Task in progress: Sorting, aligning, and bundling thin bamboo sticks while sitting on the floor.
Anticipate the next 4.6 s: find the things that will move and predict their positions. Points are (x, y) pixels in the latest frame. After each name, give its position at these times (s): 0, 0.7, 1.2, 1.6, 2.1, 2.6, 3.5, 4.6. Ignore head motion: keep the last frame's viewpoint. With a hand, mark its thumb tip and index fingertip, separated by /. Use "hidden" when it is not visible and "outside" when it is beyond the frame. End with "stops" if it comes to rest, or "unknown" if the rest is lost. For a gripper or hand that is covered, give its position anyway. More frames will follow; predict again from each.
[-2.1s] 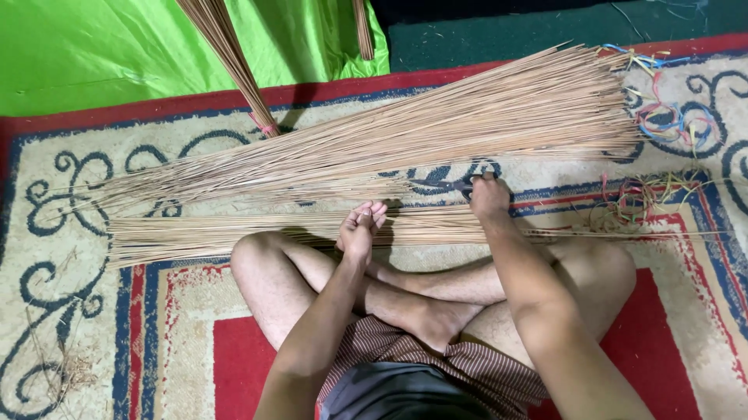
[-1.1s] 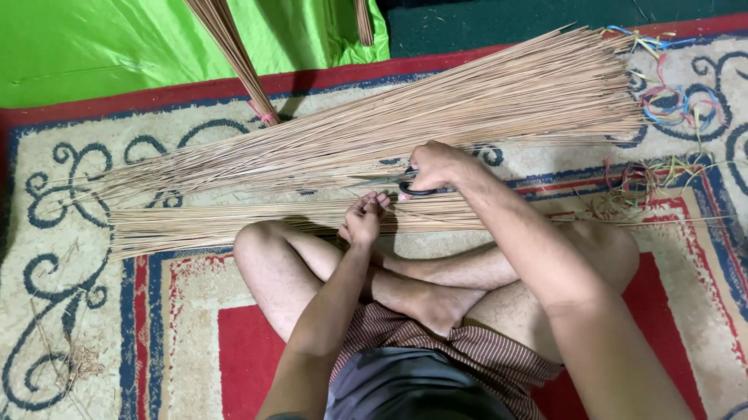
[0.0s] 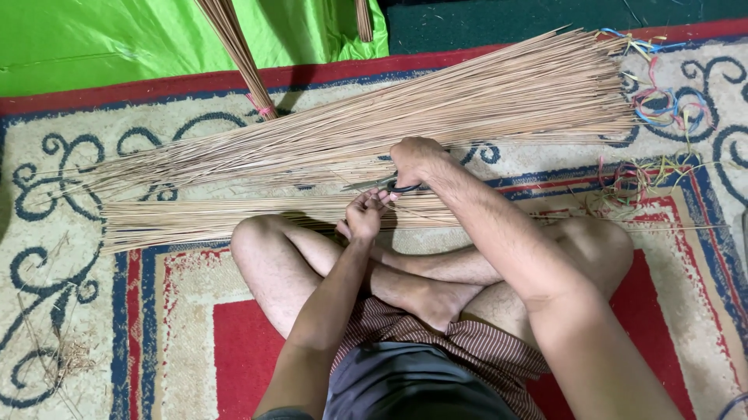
thin bamboo stick: (485, 224) (493, 221) (495, 221) (498, 222) (503, 223) (493, 231) (497, 227) (509, 228)
left hand: (372, 196)/(375, 189) (374, 194)/(377, 188) (375, 193)/(378, 187) (382, 194)/(385, 189) (381, 194)/(384, 189) (378, 201)/(382, 197) (382, 199)/(386, 194) (387, 202)/(391, 197)
right hand: (398, 197)/(406, 173) (397, 193)/(407, 171) (399, 192)/(409, 170) (403, 195)/(414, 171) (408, 191)/(415, 170) (397, 204)/(403, 179) (402, 195)/(406, 172) (411, 185)/(407, 173)

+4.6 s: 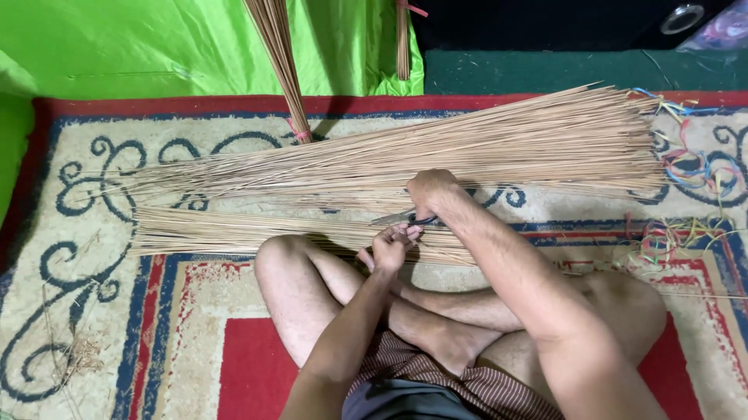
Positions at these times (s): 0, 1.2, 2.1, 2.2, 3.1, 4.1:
black-handled scissors: (411, 216) (486, 207) stops
thin bamboo stick: (520, 267) (519, 262) (511, 251) (510, 250) (523, 238) (494, 222)
left hand: (402, 229)/(407, 224) (395, 226)/(398, 222) (385, 218)/(390, 213) (383, 216)/(388, 211) (398, 234)/(410, 227) (381, 221)/(380, 220)
right hand: (428, 215)/(426, 203) (501, 221)/(504, 215) (437, 236)/(436, 241) (439, 237)/(436, 243) (432, 230)/(431, 236) (469, 226)/(466, 226)

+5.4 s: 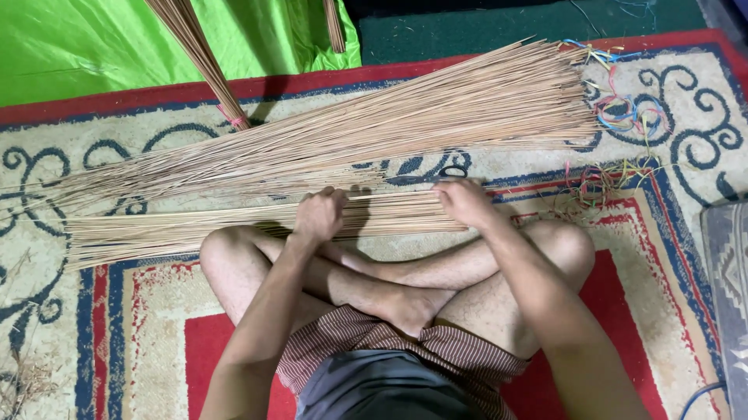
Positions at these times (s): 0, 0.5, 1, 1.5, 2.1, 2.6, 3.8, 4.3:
black-handled scissors: (435, 177) (435, 177) (435, 177) (435, 177) (435, 177) (435, 177) (461, 179) (459, 187)
thin bamboo stick: (392, 194) (349, 202) (342, 203) (341, 203) (341, 203) (340, 205) hidden hidden
right hand: (439, 196)/(434, 198) (470, 197)/(465, 193) (467, 203)/(468, 199) (466, 205)/(466, 201) (469, 203)/(468, 202) (471, 207)/(466, 201) (479, 198)/(484, 197) (466, 200)/(460, 195)

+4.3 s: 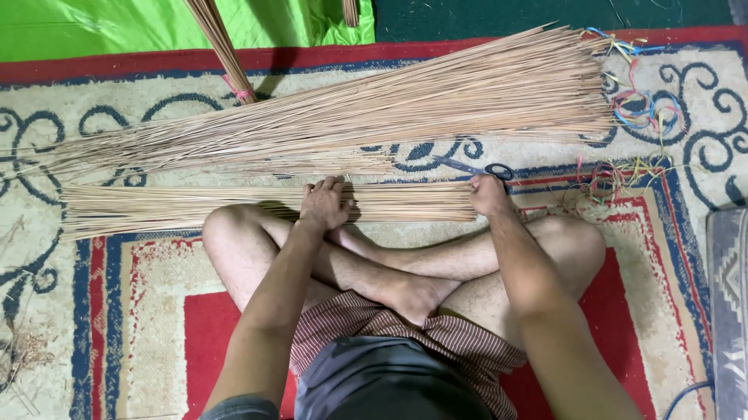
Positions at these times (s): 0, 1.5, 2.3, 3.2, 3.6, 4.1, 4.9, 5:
thin bamboo stick: hidden hidden (358, 145) (389, 188) (384, 187) (390, 190) (364, 187) (363, 188)
left hand: (351, 203)/(343, 187) (319, 144)/(320, 137) (335, 158)/(338, 149) (372, 203)/(373, 198) (331, 193)/(332, 186) (373, 196)/(372, 194) (340, 188)/(337, 187) (338, 191)/(336, 189)
right hand: (478, 192)/(471, 186) (378, 151)/(380, 147) (377, 153)/(371, 132) (392, 198)/(391, 196) (436, 195)/(436, 193) (411, 196)/(410, 197) (468, 194)/(465, 194) (468, 193)/(465, 193)

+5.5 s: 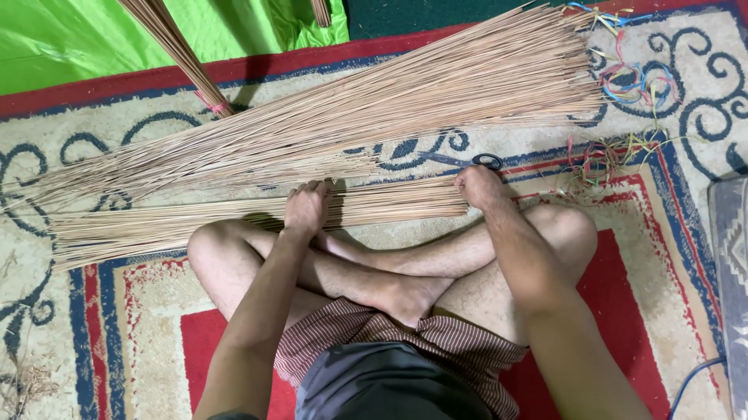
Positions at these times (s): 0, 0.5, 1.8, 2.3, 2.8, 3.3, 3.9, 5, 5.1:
thin bamboo stick: (351, 190) (351, 188) (283, 200) (285, 191) (286, 196) (328, 194) (383, 190) (486, 178) (488, 180)
left hand: (331, 201)/(326, 192) (330, 199)/(326, 195) (358, 189)/(359, 194) (371, 179)/(368, 186) (363, 188)/(363, 194) (343, 200)/(347, 200) (347, 202)/(344, 202) (354, 195)/(349, 199) (365, 195)/(362, 198)
right hand: (463, 188)/(458, 191) (462, 191)/(461, 190) (454, 162)/(462, 149) (458, 159)/(467, 150) (444, 174)/(460, 154) (436, 194)/(433, 189) (423, 196)/(423, 196) (426, 192)/(424, 191) (403, 195)/(402, 193)

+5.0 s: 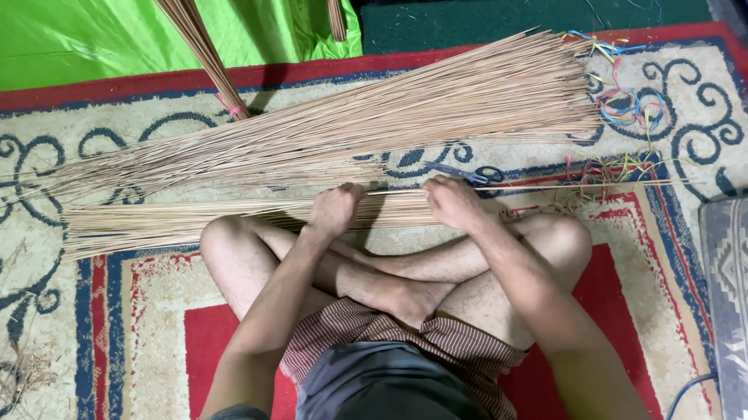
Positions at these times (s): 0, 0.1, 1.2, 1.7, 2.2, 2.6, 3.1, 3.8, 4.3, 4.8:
black-handled scissors: (467, 175) (467, 175) (467, 175) (467, 175) (467, 175) (467, 177) (478, 178) (384, 167) (356, 170) (355, 171)
thin bamboo stick: (491, 188) (493, 190) (482, 208) (482, 217) (479, 214) (477, 216) (469, 219) (443, 224) (439, 229) (438, 230)
left hand: (363, 198)/(358, 202) (374, 199)/(371, 202) (363, 198)/(366, 189) (339, 187)/(342, 173) (337, 186)/(338, 175) (335, 188)/(337, 179) (338, 189)/(340, 180) (346, 191)/(348, 182) (350, 193)/(353, 185) (352, 194)/(355, 185)
right hand: (432, 199)/(430, 198) (411, 201)/(409, 200) (423, 199)/(416, 202) (427, 208)/(423, 215) (427, 208)/(425, 217) (466, 184)/(462, 182) (493, 190)/(501, 179) (397, 192)/(420, 173) (375, 187)/(386, 167) (377, 187)/(385, 163)

